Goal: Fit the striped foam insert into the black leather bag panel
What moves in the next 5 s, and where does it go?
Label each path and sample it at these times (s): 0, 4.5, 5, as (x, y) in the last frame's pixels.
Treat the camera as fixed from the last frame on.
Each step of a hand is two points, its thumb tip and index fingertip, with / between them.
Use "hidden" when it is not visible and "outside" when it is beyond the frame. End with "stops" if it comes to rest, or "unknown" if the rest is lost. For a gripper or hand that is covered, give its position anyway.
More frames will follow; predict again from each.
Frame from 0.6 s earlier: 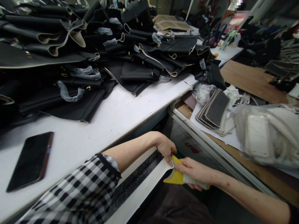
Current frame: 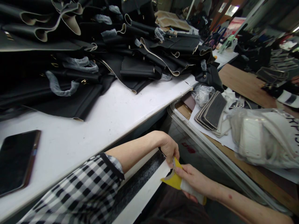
yellow scraper with grey handle: (178, 180) (160, 139) (161, 140)
left hand: (171, 168)/(175, 170) (156, 147)/(149, 130) (156, 146)/(157, 137)
right hand: (174, 168)/(174, 181) (147, 134)/(156, 131) (147, 135)/(156, 132)

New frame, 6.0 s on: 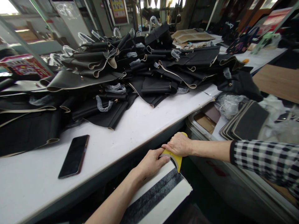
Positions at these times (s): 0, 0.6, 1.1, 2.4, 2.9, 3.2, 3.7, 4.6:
yellow scraper with grey handle: (176, 157) (177, 167) (179, 169) (146, 177) (107, 200) (93, 210) (90, 214) (96, 212)
black leather bag with striped foam insert: (158, 193) (151, 198) (149, 196) (144, 201) (136, 205) (135, 207) (132, 209) (128, 217)
left hand: (170, 158)/(169, 158) (169, 157)/(168, 165) (165, 158)/(168, 155) (98, 192)/(104, 194) (92, 222)/(108, 209) unknown
right hand: (163, 146)/(172, 148) (164, 152)/(173, 157) (168, 153)/(180, 164) (135, 168)/(148, 166) (89, 197)/(105, 190) (68, 218)/(90, 202) outside/(84, 211) outside/(89, 211)

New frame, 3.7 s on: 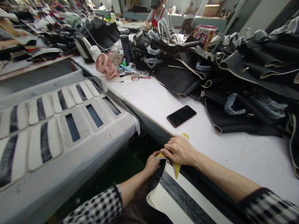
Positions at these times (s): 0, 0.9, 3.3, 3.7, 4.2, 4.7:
yellow scraper with grey handle: (176, 163) (178, 168) (141, 201) (139, 199) (140, 195) (139, 195)
black leather bag with striped foam insert: (187, 200) (188, 204) hidden hidden hidden outside
left hand: (163, 151)/(164, 154) (168, 168)/(167, 168) unknown
right hand: (161, 151)/(170, 153) (163, 155)/(171, 157) (141, 201)/(132, 198) (144, 202)/(134, 196) (147, 201)/(136, 195) (149, 196)/(136, 193)

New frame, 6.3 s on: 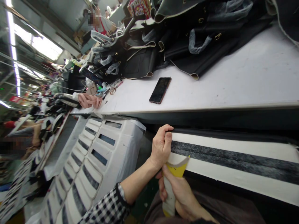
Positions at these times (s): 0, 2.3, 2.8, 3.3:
yellow scraper with grey handle: (173, 175) (275, 78) (275, 78) hidden
black leather bag with striped foam insert: (229, 161) hidden hidden (224, 176)

